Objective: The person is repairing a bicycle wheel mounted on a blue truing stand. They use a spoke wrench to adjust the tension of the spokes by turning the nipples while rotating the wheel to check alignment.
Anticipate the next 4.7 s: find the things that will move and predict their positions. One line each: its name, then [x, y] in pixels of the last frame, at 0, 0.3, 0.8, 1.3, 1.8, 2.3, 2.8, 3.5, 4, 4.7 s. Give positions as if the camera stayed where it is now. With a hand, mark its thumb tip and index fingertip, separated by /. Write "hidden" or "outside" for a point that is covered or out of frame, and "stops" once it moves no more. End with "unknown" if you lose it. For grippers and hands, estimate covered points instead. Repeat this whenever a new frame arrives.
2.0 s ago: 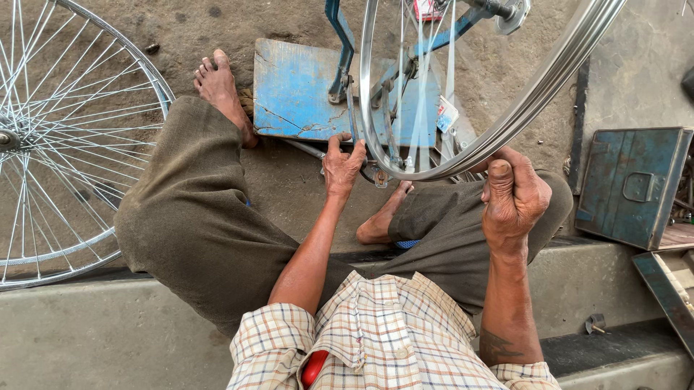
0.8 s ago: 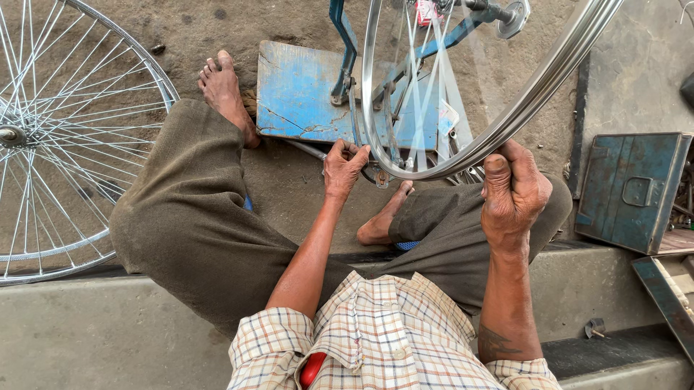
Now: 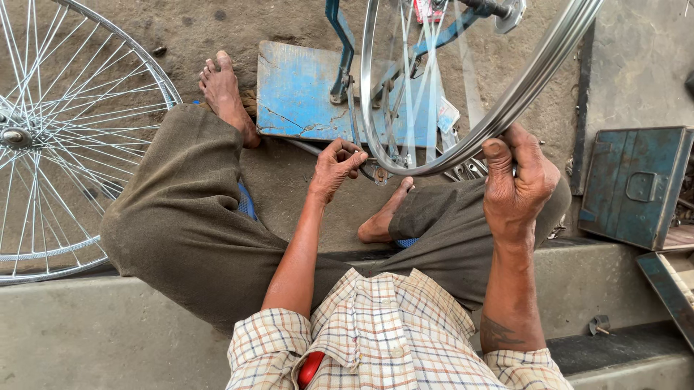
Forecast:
right hand: [488, 140]/[499, 122] [492, 141]/[499, 119] [489, 141]/[497, 121] [489, 140]/[496, 121] [496, 132]/[497, 119] [482, 134]/[480, 124] [406, 180]/[407, 167] [403, 189]/[405, 181] [410, 181]/[416, 172] [396, 175]/[398, 166]

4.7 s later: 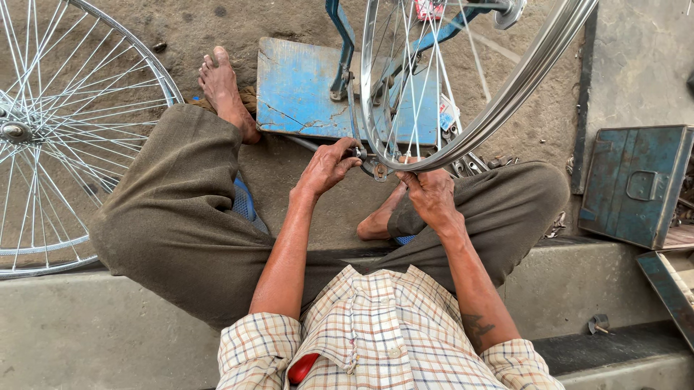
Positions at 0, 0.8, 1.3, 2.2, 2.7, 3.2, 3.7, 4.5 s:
small metal spoke wrench: hidden [492, 180] [492, 177] hidden hidden hidden hidden [507, 170]
left hand: [361, 163]/[360, 145] [361, 164]/[363, 145] [362, 164]/[363, 145] [361, 166]/[362, 147] [361, 165]/[362, 146] [361, 165]/[362, 146] [361, 166]/[362, 147] [352, 164]/[351, 157]
right hand: [397, 173]/[399, 164] [458, 158]/[467, 147] [457, 156]/[468, 144] [480, 144]/[475, 144] [406, 178]/[412, 166] [405, 177]/[416, 161] [417, 174]/[428, 154] [472, 147]/[490, 124]

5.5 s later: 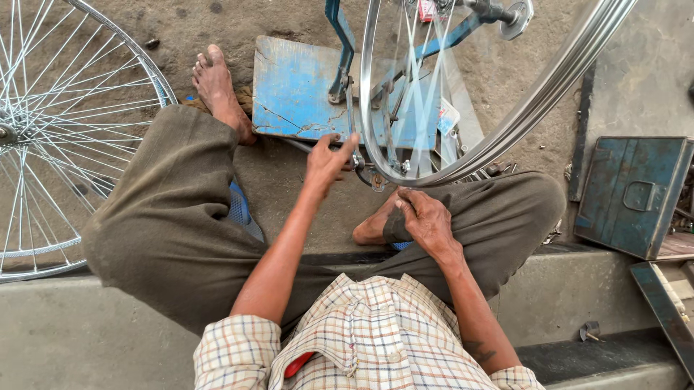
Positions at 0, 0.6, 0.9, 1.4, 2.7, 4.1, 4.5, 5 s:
small metal spoke wrench: hidden hidden hidden hidden [487, 215] hidden hidden [461, 217]
left hand: [359, 141]/[336, 137] [352, 135]/[351, 142] stops
right hand: [400, 202]/[402, 192] [398, 198]/[399, 188] [400, 196]/[402, 179] [396, 193]/[403, 174] [451, 191]/[461, 179] [402, 193]/[407, 179] [411, 195]/[410, 185] [433, 191]/[438, 178]

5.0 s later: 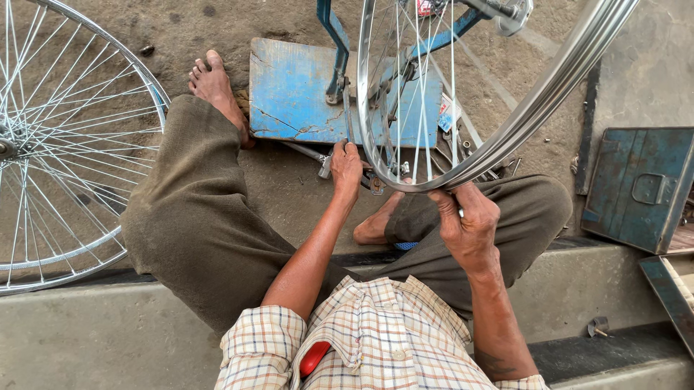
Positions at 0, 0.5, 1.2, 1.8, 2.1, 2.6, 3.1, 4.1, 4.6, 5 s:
small metal spoke wrench: [462, 213] [458, 213] [452, 212] hidden hidden hidden hidden [406, 158] [401, 148] [401, 143]
right hand: [433, 189]/[438, 176] [404, 196]/[408, 181] [422, 194]/[424, 184] [422, 194]/[421, 182] [429, 191]/[431, 178] [423, 195]/[421, 181] [426, 195]/[425, 181] [417, 153]/[413, 143] [413, 143]/[411, 135] [410, 139]/[409, 129]

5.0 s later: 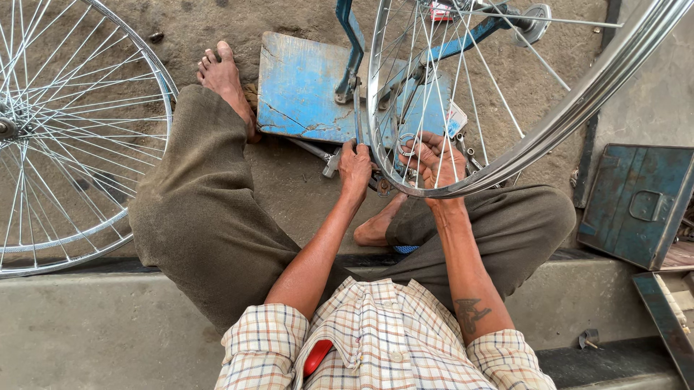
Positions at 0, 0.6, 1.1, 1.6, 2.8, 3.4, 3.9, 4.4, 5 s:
chrome spoked bicycle wheel: [483, 66] [483, 66] [483, 66] [483, 66] [483, 66] [482, 68] [482, 70] [497, 65] [495, 90]
small metal spoke wrench: [410, 148] [410, 149] [413, 143] [403, 141] [389, 150] [392, 161] [387, 163] [386, 160] [443, 163]
left hand: [362, 144]/[357, 141] [362, 145]/[356, 141] [364, 147]/[357, 143] [363, 146]/[357, 141] [361, 145]/[356, 142] [361, 145]/[354, 140] [359, 146]/[352, 141] [355, 150]/[351, 144] [347, 142]/[332, 141]
right hand: [420, 145]/[419, 134] [419, 145]/[419, 134] [416, 141]/[417, 129] [406, 135]/[408, 127] [393, 146]/[393, 136] [392, 157]/[401, 148] [384, 162]/[398, 146] [391, 165]/[390, 147] [455, 151]/[449, 150]

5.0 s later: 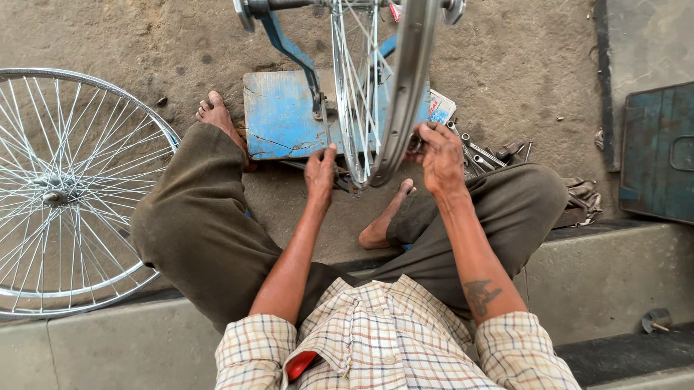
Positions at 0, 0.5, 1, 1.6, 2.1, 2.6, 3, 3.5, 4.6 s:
chrome spoked bicycle wheel: [382, 65] [382, 65] [371, 57] [354, 62] [340, 68] [354, 56] [307, 73] [311, 75] [304, 73]
left hand: [332, 147]/[324, 150] [350, 84]/[318, 22] [411, 76]/[384, 16] [389, 161]/[386, 127] [324, 124]/[323, 103] [348, 78]/[356, 41] [330, 184]/[326, 175] [348, 195]/[346, 184] [346, 194]/[345, 173]
right hand: [422, 128]/[418, 129] [381, 168]/[380, 154] [370, 161]/[365, 159] [371, 169]/[367, 157] stops

